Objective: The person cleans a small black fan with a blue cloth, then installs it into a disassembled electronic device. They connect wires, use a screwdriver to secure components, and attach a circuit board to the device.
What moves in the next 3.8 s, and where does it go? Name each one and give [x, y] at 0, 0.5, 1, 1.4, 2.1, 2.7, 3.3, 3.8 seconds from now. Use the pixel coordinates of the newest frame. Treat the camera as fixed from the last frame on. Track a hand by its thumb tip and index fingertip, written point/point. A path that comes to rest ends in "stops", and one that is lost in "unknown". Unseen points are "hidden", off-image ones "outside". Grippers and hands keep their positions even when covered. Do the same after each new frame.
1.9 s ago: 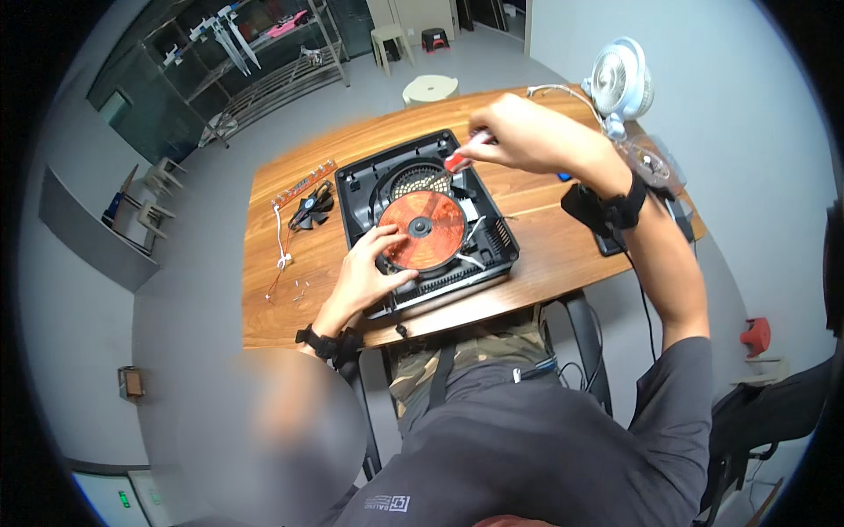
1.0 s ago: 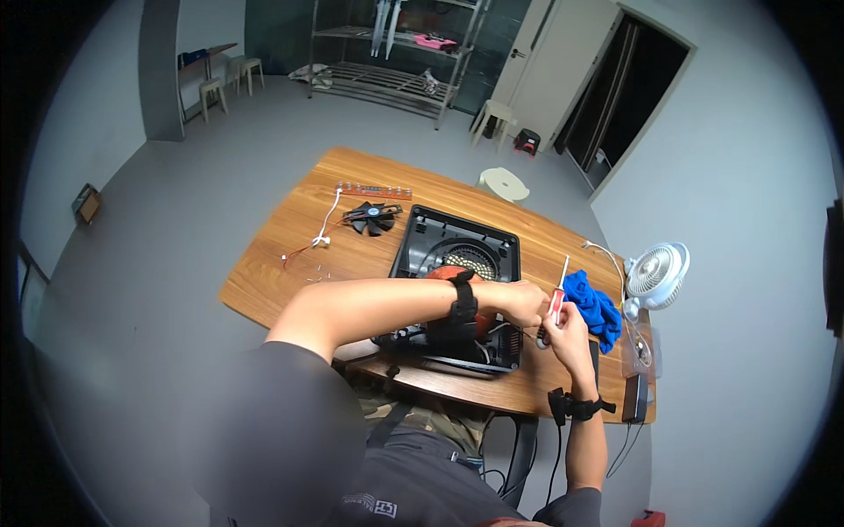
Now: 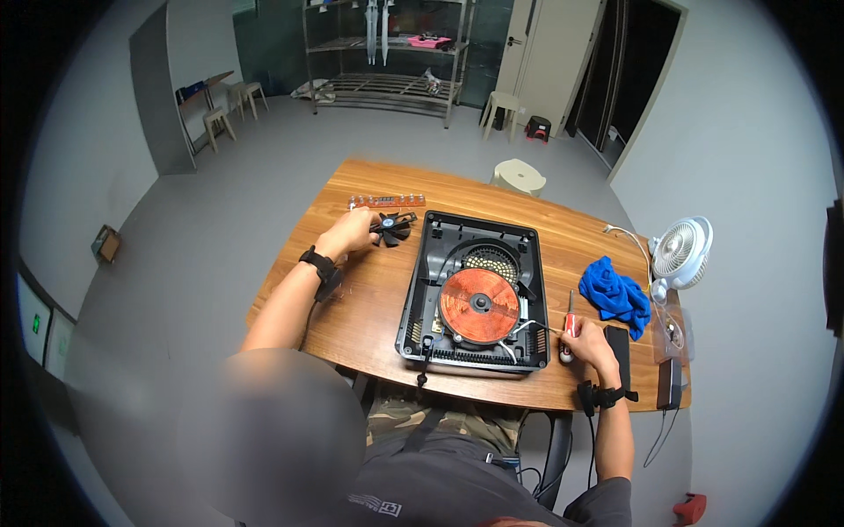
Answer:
small black cooling fan: [390, 228] [392, 227] [392, 193] [418, 160] [490, 187] [556, 217] [541, 210] [520, 210]
blue cloth: [615, 295] [615, 295] [615, 295] [615, 295] [615, 295] [623, 289] [607, 245] [549, 241]
red and white screwdriver: [568, 325] [577, 315] [584, 313] [590, 315] [606, 310] stops
left hand: [374, 236]/[377, 222] [380, 232]/[383, 218] [382, 201]/[379, 194] [408, 170]/[406, 157] [480, 194]/[485, 174] [544, 220]/[552, 200] [531, 219]/[539, 194] [511, 216]/[519, 190]
right hand: [564, 333]/[574, 330] [561, 336]/[573, 335] [559, 336]/[572, 334] [560, 336]/[573, 334] [556, 334]/[564, 334] [598, 292]/[605, 278] [620, 210]/[614, 207] [547, 195]/[539, 185]

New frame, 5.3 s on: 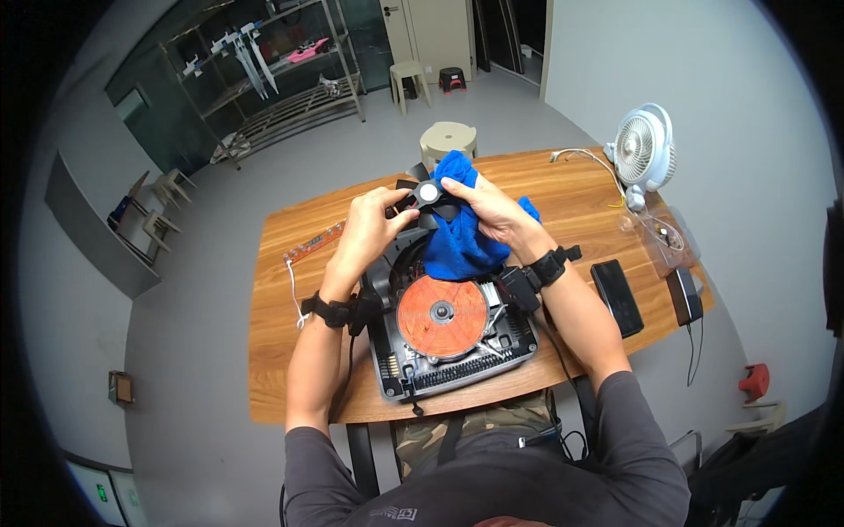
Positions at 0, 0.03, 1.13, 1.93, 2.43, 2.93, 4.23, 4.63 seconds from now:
small black cooling fan: [427, 195] [428, 197] [434, 213] [416, 175] [431, 204] [422, 215] [400, 203] [395, 198]
blue cloth: [464, 227] [464, 228] [477, 243] [459, 213] [468, 226] [463, 232] [460, 227] [446, 221]
left hand: [415, 213]/[408, 189] [416, 215]/[409, 191] [419, 229]/[408, 207] [410, 200]/[427, 217] [415, 223]/[423, 207] [427, 213]/[422, 203] [415, 209]/[410, 204] [413, 208]/[413, 194]
right hand: [445, 177]/[437, 176] [445, 181]/[437, 178] [462, 212]/[449, 194] [452, 176]/[439, 160] [455, 188]/[449, 169] [442, 201]/[429, 182] [441, 215]/[435, 190] [431, 221]/[432, 170]

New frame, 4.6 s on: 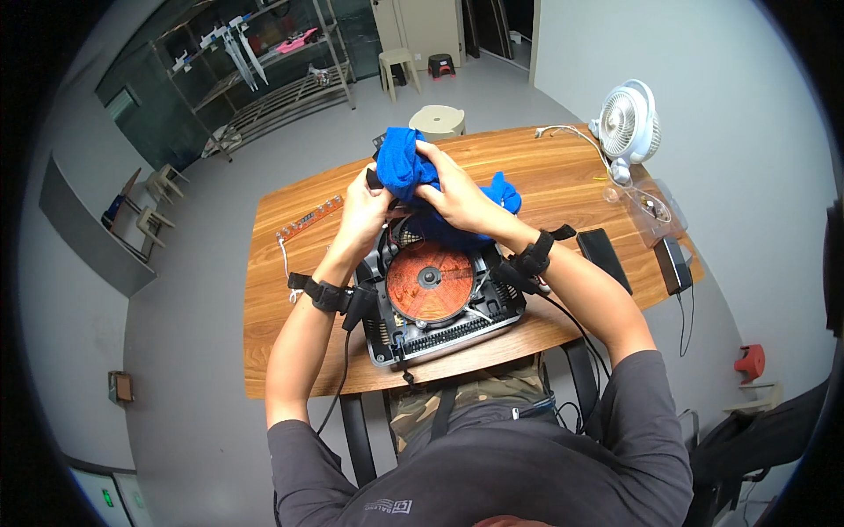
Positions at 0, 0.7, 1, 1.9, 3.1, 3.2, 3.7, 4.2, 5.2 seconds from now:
small black cooling fan: [381, 169] [382, 169] [376, 176] [402, 178] [417, 173] [418, 176] [400, 177] [375, 177] [392, 179]
blue cloth: [429, 184] [448, 184] [464, 171] [461, 200] [460, 195] [458, 195] [472, 180] [555, 149] [548, 186]
left hand: [398, 177]/[399, 165] [386, 169]/[380, 172] [375, 173]/[372, 178] [401, 182]/[380, 168] [418, 173]/[417, 174] [423, 178]/[422, 177] [402, 179]/[402, 179] [375, 180]/[374, 175] [394, 181]/[387, 178]
right hand: [416, 188]/[416, 140] [448, 160]/[443, 150] [461, 132]/[452, 138] [444, 184]/[429, 160] [436, 159]/[431, 146] [435, 163]/[430, 150] [463, 141]/[461, 135] [557, 108]/[556, 89] [426, 210]/[412, 163]

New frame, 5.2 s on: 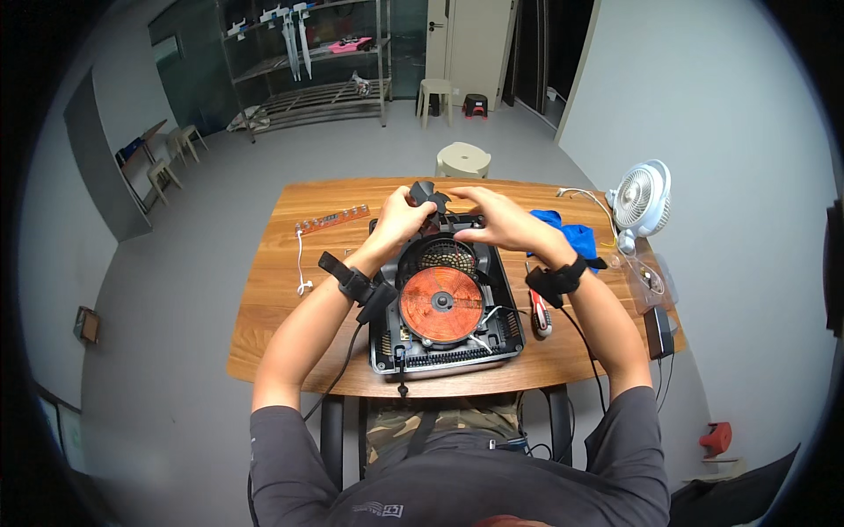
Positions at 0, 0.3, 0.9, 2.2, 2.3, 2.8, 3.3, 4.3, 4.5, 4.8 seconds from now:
small black cooling fan: [429, 203] [432, 202] [455, 179] [442, 242] [442, 243] [442, 248] [444, 257] stops
left hand: [431, 205]/[424, 200] [446, 203]/[437, 200] [434, 193]/[442, 170] [421, 254]/[424, 234] [422, 254]/[424, 234] [421, 257]/[422, 240] [422, 266]/[423, 251] stops
right hand: [457, 238]/[453, 193] [436, 235]/[436, 196] [475, 171]/[468, 173] [468, 247]/[463, 232] [468, 247]/[463, 232] [471, 256]/[465, 240] [475, 260]/[469, 247] [482, 256]/[470, 249] stops

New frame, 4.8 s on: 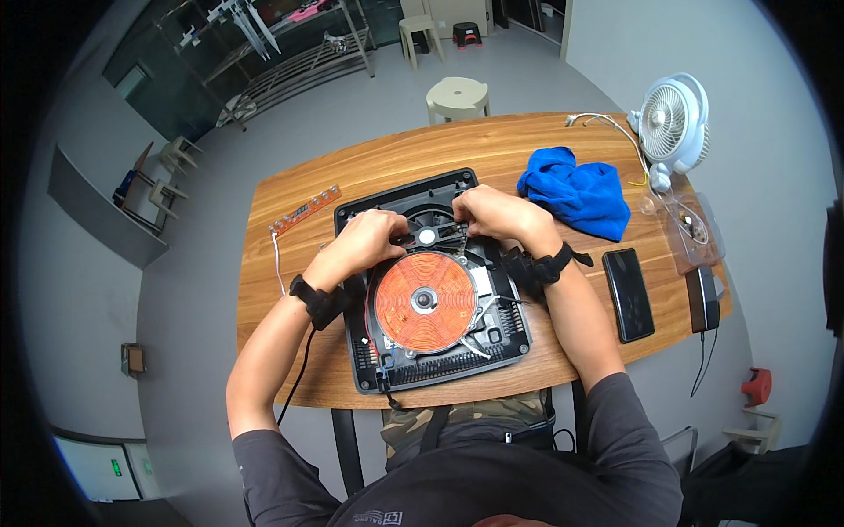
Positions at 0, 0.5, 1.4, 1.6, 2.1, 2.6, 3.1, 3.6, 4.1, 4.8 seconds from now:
left hand: [401, 251]/[403, 233] [387, 248]/[393, 232] [390, 254]/[387, 240] [390, 254]/[386, 241] [386, 247]/[385, 239] [388, 245]/[387, 238] [373, 281]/[376, 272] [374, 354]/[382, 343] [377, 367]/[378, 354] [352, 306]/[351, 300]

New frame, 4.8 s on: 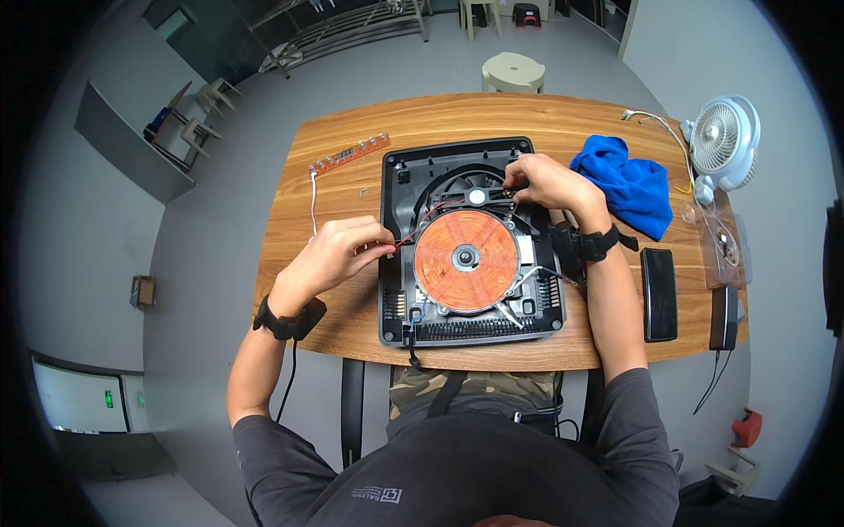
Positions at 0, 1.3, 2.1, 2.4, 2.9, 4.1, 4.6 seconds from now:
left hand: [390, 253]/[389, 246] [408, 243]/[405, 229] [409, 244]/[402, 229] [405, 238]/[402, 229] [396, 225]/[398, 217] [396, 245]/[398, 234] [399, 245]/[402, 231]

